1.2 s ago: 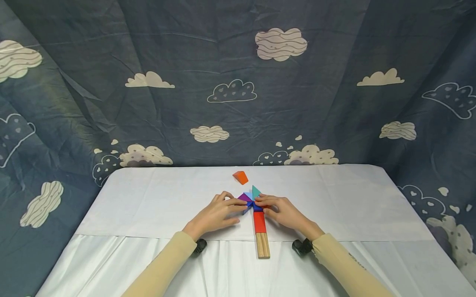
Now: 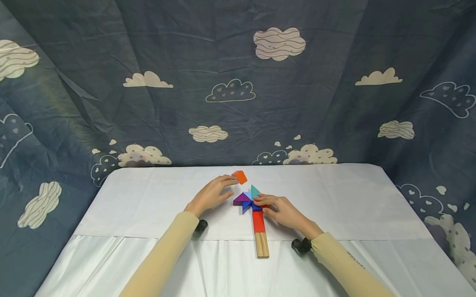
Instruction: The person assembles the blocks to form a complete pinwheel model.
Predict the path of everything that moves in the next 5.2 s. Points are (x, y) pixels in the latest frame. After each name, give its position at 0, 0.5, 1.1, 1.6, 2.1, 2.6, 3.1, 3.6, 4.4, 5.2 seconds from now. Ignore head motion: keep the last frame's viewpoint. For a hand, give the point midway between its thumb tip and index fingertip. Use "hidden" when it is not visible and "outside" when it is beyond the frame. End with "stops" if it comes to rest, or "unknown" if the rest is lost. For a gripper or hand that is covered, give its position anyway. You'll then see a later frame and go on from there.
orange triangular block: (241, 177) (241, 177) (241, 178) (240, 180) (237, 182) (236, 184) (235, 183) (238, 191) (240, 213) (239, 223)
left hand: (243, 187) (245, 180) (246, 177) (244, 177) (244, 182) (243, 182) (242, 183) (246, 191) (249, 211) (248, 220)

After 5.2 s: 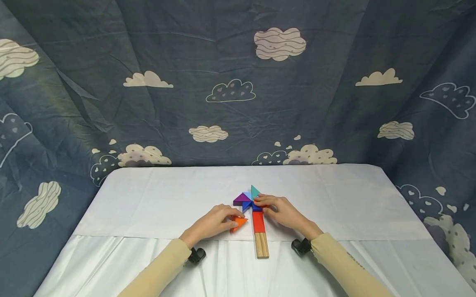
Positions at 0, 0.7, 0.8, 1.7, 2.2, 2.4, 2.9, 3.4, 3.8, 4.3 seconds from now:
orange triangular block: (239, 223) (235, 220) (235, 220) (243, 221) (246, 217) (247, 215) (249, 213) stops
left hand: (248, 220) (244, 219) (244, 220) (248, 227) (250, 228) (252, 227) (254, 225) stops

